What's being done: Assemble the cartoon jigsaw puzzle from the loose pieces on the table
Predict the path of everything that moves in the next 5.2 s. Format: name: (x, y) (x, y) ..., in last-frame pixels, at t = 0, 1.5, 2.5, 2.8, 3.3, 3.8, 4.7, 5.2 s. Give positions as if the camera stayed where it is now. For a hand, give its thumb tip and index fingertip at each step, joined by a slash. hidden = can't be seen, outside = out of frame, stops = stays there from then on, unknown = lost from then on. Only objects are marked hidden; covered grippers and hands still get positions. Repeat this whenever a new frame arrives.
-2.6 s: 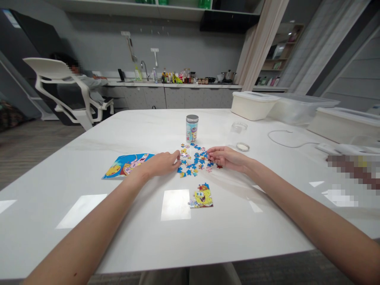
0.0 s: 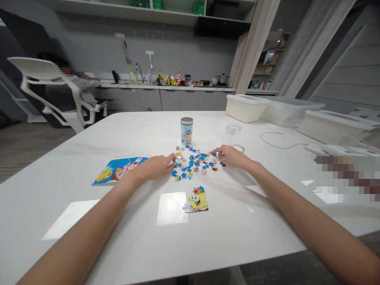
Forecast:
left hand: (176, 165)/(173, 164) (178, 165)/(174, 166) (186, 163)/(182, 166) (168, 162)/(165, 164) (169, 163)/(172, 164) (178, 167)/(178, 167) (176, 163)/(177, 163) (177, 163)/(178, 161)
right hand: (221, 156)/(211, 154) (202, 163)/(194, 164) (192, 164)/(189, 172) (193, 165)/(188, 172) (193, 164)/(189, 172) (193, 164)/(190, 171) (197, 160)/(194, 167) (201, 159)/(198, 158)

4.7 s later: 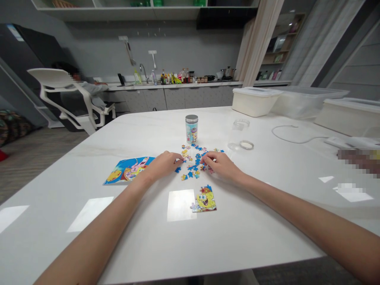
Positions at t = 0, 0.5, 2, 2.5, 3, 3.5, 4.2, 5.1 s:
cartoon puzzle canister with gray lid: (192, 129) (192, 129) (192, 129) (192, 129) (191, 131) (203, 126) stops
left hand: (182, 162)/(183, 162) (183, 162)/(184, 160) (180, 162)/(176, 163) (170, 159)/(169, 160) (173, 160)/(174, 161) (173, 160)/(174, 159) (190, 166)/(190, 155) (196, 169)/(200, 162)
right hand: (203, 159)/(200, 166) (208, 157)/(204, 156) (217, 154)/(209, 152) (214, 154)/(209, 150) (187, 133)/(194, 125) (203, 140)/(208, 130) (210, 144)/(201, 144) (222, 159)/(216, 161)

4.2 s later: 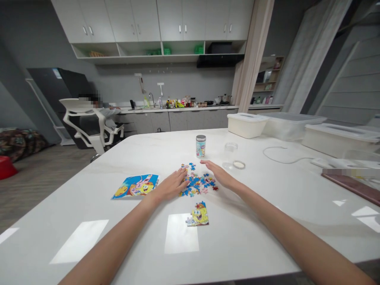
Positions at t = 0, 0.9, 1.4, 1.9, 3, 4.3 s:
left hand: (188, 182)/(189, 173) (193, 185)/(197, 179) (187, 181)/(191, 176) (185, 182)/(187, 180) (192, 195)/(192, 192) (180, 184)/(176, 180)
right hand: (205, 163)/(198, 163) (217, 176)/(211, 178) (217, 189)/(216, 183) (216, 187)/(212, 180) (208, 184)/(207, 177) (209, 186)/(207, 186)

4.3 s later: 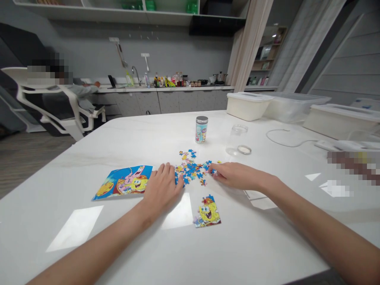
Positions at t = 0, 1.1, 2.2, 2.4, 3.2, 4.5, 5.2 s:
white and blue puzzle piece: hidden hidden (203, 167) (201, 178) (193, 194) stops
left hand: (181, 175)/(175, 171) (188, 169)/(186, 169) (190, 170)/(185, 173) (189, 169)/(185, 173) (191, 173)/(187, 177) (191, 175)/(188, 178) (172, 173)/(174, 172)
right hand: (215, 175)/(211, 176) (213, 174)/(211, 174) (202, 170)/(207, 169) (199, 178)/(200, 180) (196, 192)/(192, 194) (201, 184)/(195, 188) (228, 160)/(222, 162)

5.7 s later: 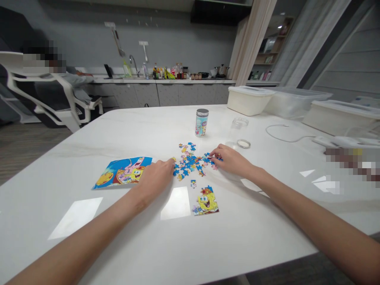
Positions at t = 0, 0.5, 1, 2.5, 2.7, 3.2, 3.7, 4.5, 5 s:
pink and maroon puzzle piece: hidden (214, 158) (199, 179) (195, 187) (194, 189) (193, 188) (195, 191) (192, 187) hidden
left hand: (171, 165)/(171, 167) (167, 165)/(166, 169) (191, 183)/(191, 179) (190, 181)/(190, 178) (191, 181)/(191, 179) (192, 184)/(192, 184) (195, 191)/(192, 179) (194, 184)/(191, 182) (192, 182)/(188, 184)
right hand: (213, 158)/(210, 157) (216, 158)/(214, 158) (203, 176)/(199, 179) (202, 185)/(197, 187) (201, 187)/(197, 190) (205, 200)/(203, 196) (205, 179)/(206, 180) (235, 159)/(227, 158) (229, 158)/(222, 157)

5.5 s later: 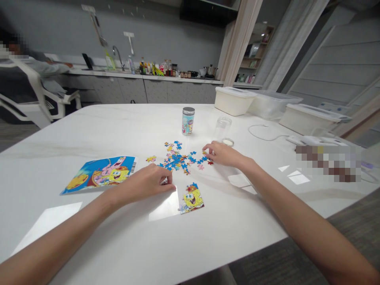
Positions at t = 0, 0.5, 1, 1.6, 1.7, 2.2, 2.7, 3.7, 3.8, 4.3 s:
left hand: (175, 186)/(168, 189) (167, 191)/(166, 190) (165, 174)/(161, 173) (163, 174)/(155, 172) (165, 174)/(155, 173) (140, 160)/(137, 165) (144, 163)/(147, 165) (153, 163)/(155, 159) (153, 162)/(155, 159) (152, 164)/(155, 162)
right hand: (207, 154)/(204, 153) (206, 157)/(205, 154) (198, 157)/(190, 155) (193, 165)/(189, 166) (193, 166)/(190, 166) (198, 159)/(192, 158) (191, 161)/(190, 152) (207, 150)/(201, 155) (210, 153)/(204, 158) (214, 169)/(207, 164)

